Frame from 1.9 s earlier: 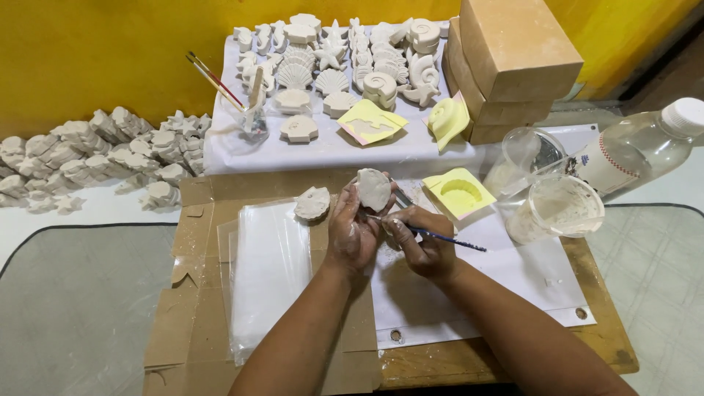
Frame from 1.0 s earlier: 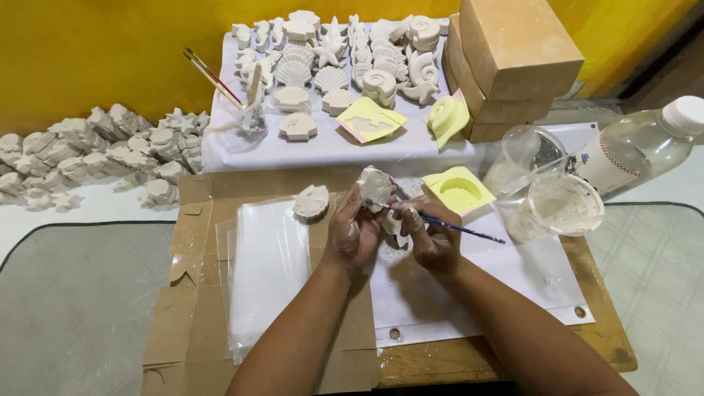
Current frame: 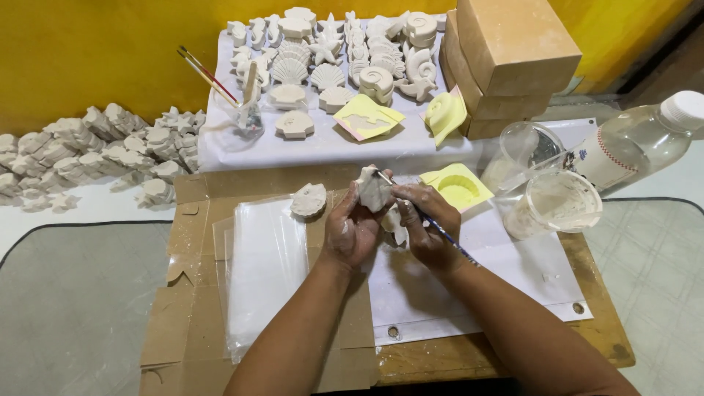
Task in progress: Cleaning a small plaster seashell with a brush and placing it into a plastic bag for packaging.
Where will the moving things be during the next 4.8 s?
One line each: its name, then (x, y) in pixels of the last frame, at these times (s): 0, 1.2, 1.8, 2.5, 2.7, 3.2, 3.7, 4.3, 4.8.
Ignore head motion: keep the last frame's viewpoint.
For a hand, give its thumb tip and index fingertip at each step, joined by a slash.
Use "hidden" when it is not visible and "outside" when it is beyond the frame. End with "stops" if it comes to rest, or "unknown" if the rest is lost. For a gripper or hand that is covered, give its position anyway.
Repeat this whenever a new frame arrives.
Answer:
white plaster scallop shell: (374, 189) (363, 183) (362, 183) (365, 183) (366, 184) (375, 186) (382, 194) (389, 198) (391, 199)
blue-handled paintbrush: (427, 218) (431, 221) (426, 225) (428, 221) (434, 223) (474, 197) (465, 188) (460, 185) (458, 204)
left hand: (356, 181)/(378, 167) (343, 179)/(365, 164) (340, 179)/(362, 164) (345, 179)/(369, 166) (347, 182)/(368, 168) (394, 202)/(358, 164) (401, 210)/(355, 158) (407, 215)/(367, 160) (407, 217)/(372, 161)
right hand: (401, 199)/(391, 192) (402, 200)/(393, 202) (390, 212)/(382, 219) (400, 200)/(389, 195) (407, 206)/(392, 203) (452, 177)/(442, 176) (426, 182)/(423, 183) (423, 188)/(419, 193) (421, 189)/(417, 188)

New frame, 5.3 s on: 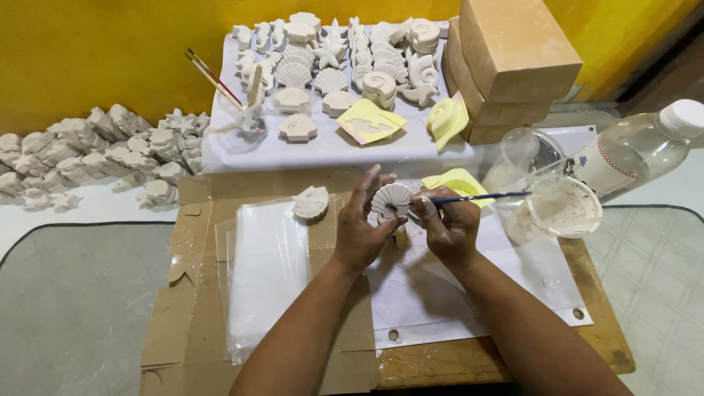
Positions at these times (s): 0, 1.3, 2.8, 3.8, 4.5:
left hand: (408, 219)/(376, 165) (407, 221)/(379, 166) (411, 230)/(390, 174) stops

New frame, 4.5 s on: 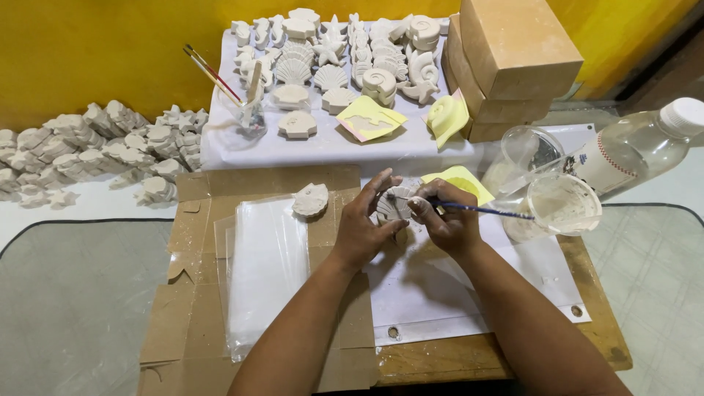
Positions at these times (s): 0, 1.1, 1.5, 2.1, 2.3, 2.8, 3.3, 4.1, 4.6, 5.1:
blue-handled paintbrush: (462, 207) (448, 209) (444, 217) (468, 194) (468, 203) (476, 198) (469, 193) (464, 198) (462, 194) (454, 205)
left hand: (408, 224)/(388, 169) (412, 225)/(385, 165) (413, 224)/(383, 163) (409, 225)/(378, 162) (405, 226)/(375, 164) (406, 225)/(374, 162) (408, 226)/(375, 161) (406, 225)/(375, 163) (408, 228)/(381, 165) (412, 231)/(386, 165)
right hand: (410, 196)/(413, 205) (403, 203)/(402, 206) (401, 205)/(397, 203) (416, 195)/(416, 199) (422, 186)/(419, 191) (426, 184)/(425, 187) (417, 195)/(419, 201) (413, 198)/(414, 203) (409, 200)/(409, 202) (410, 198)/(410, 197)

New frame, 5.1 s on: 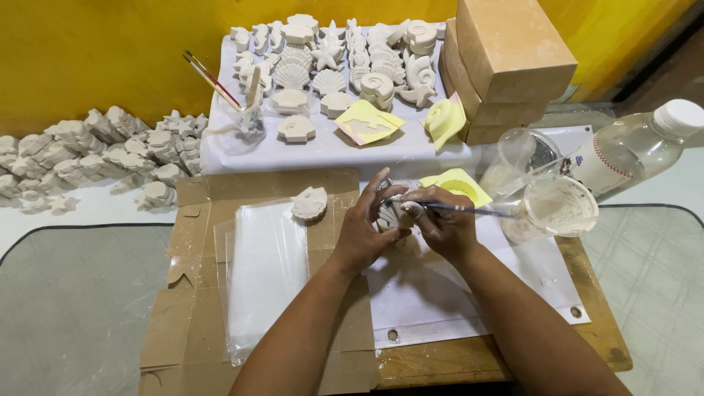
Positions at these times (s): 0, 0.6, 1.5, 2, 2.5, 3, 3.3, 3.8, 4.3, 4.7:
white plaster scallop shell: (392, 215) (390, 204) (383, 197) (380, 195) (380, 193) (381, 194) (381, 192) (382, 192) (378, 191) (352, 175)
blue-handled paintbrush: (451, 207) (476, 191) (463, 207) (467, 208) (444, 221) (453, 206) (446, 217) (449, 213) (454, 197) (414, 171)
left hand: (410, 233)/(384, 168) (402, 225)/(370, 163) (400, 217)/(362, 161) (397, 213)/(359, 160) (396, 210)/(358, 161) (395, 211)/(358, 161) (395, 211)/(359, 162) (395, 212)/(361, 163) (390, 209)/(354, 162) (360, 183)/(330, 162)
right hand: (408, 200)/(408, 199) (431, 186)/(426, 190) (414, 194)/(413, 199) (421, 189)/(420, 192) (396, 210)/(396, 212) (404, 200)/(401, 201) (393, 209)/(393, 210) (409, 195)/(407, 196) (405, 197)/(403, 209) (394, 199)/(413, 219)

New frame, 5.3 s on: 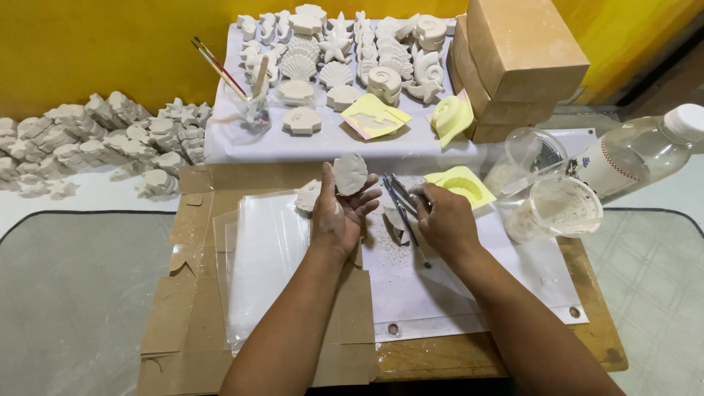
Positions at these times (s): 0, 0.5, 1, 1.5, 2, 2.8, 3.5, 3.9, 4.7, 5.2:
white plaster scallop shell: (349, 174) (399, 197) (402, 203) (385, 197) (368, 190) (366, 206) (365, 222) (372, 230) (362, 218) (369, 217)
clear plastic bag: (267, 268) (267, 268) (267, 268) (267, 268) (269, 273) (272, 233) (426, 245) (418, 241) (414, 231) (414, 233)
left hand: (324, 165)/(359, 169) (380, 184)/(404, 192) (388, 192)/(412, 205) (371, 184)/(378, 182) (378, 185)/(376, 189) (397, 199)/(394, 198) (353, 174)/(385, 211) (393, 196)/(398, 210) (376, 182)/(373, 196) (384, 184)/(384, 198)
right hand: (413, 199)/(415, 196) (380, 215)/(401, 169) (424, 176)/(424, 164) (316, 213)/(309, 204) (261, 222)/(268, 214) (299, 165)/(302, 163) (399, 194)/(403, 191) (403, 185)/(406, 185) (451, 177)/(441, 185) (395, 181)/(413, 185)

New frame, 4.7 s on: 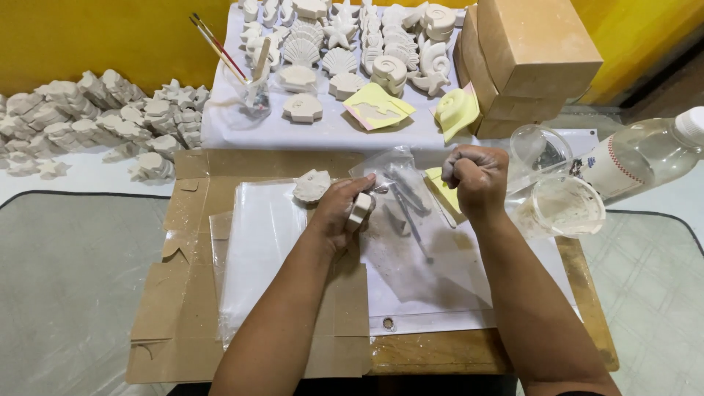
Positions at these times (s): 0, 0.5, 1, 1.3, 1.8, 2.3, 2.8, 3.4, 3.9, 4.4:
white plaster scallop shell: (360, 210) (367, 210) (394, 191) (440, 137) (412, 159) (408, 163) (405, 171) (378, 169) (372, 168) (383, 176)
clear plastic bag: (412, 225) (412, 227) (414, 227) (418, 239) (417, 241) (417, 240) (412, 239) (401, 236) (397, 235) (401, 230)
left hand: (376, 173)/(372, 188) (384, 176)/(383, 190) (375, 172)/(374, 190) (397, 188)/(381, 199) (403, 196)/(393, 186) (401, 194)/(394, 183) (394, 188)/(395, 176) (371, 166)/(376, 168) (359, 166)/(364, 163) (375, 169)/(379, 166)
right hand: (453, 171)/(443, 179) (395, 173)/(414, 178) (406, 179)/(412, 197) (456, 136)/(454, 147) (421, 163)/(430, 153) (417, 165)/(423, 151) (413, 166)/(417, 158) (403, 163)/(402, 143) (396, 175)/(395, 171) (410, 164)/(411, 160)

